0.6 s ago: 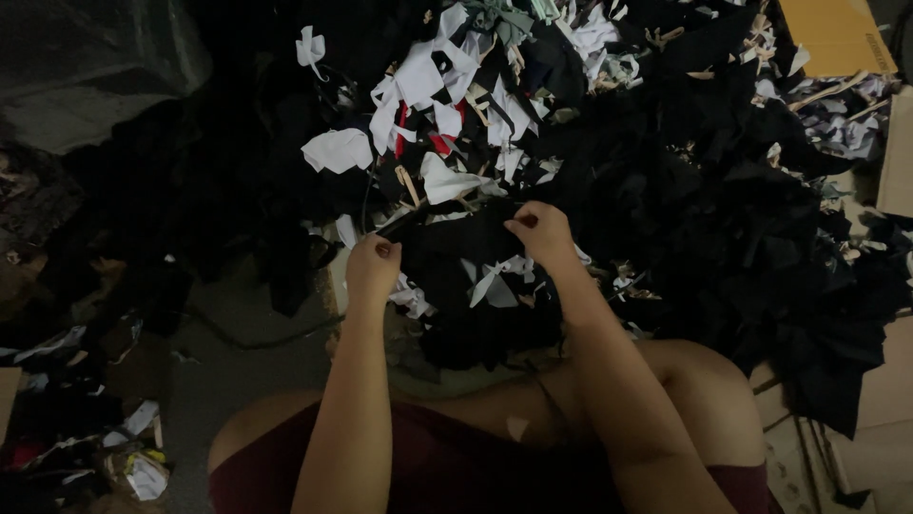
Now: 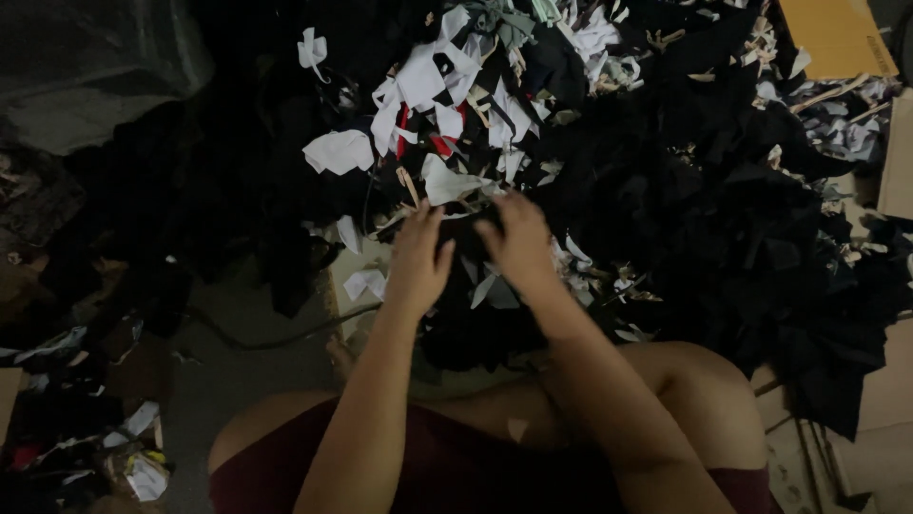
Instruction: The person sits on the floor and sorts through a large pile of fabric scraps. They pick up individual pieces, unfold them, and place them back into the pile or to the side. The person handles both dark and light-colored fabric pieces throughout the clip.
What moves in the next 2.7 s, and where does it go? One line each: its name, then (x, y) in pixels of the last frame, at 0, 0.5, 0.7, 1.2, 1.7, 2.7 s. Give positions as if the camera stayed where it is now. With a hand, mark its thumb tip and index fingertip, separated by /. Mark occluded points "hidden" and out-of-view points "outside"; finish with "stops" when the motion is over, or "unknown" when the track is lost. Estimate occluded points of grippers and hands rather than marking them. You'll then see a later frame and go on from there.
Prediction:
left hand: (449, 241)/(441, 206) (454, 258)/(449, 226) (455, 252)/(448, 217) (456, 259)/(451, 223) (460, 259)/(454, 224) (317, 215)/(296, 202)
right hand: (480, 219)/(494, 192) (457, 253)/(470, 214) (463, 248)/(471, 210) (458, 257)/(466, 218) (459, 252)/(460, 219) (364, 213)/(347, 180)

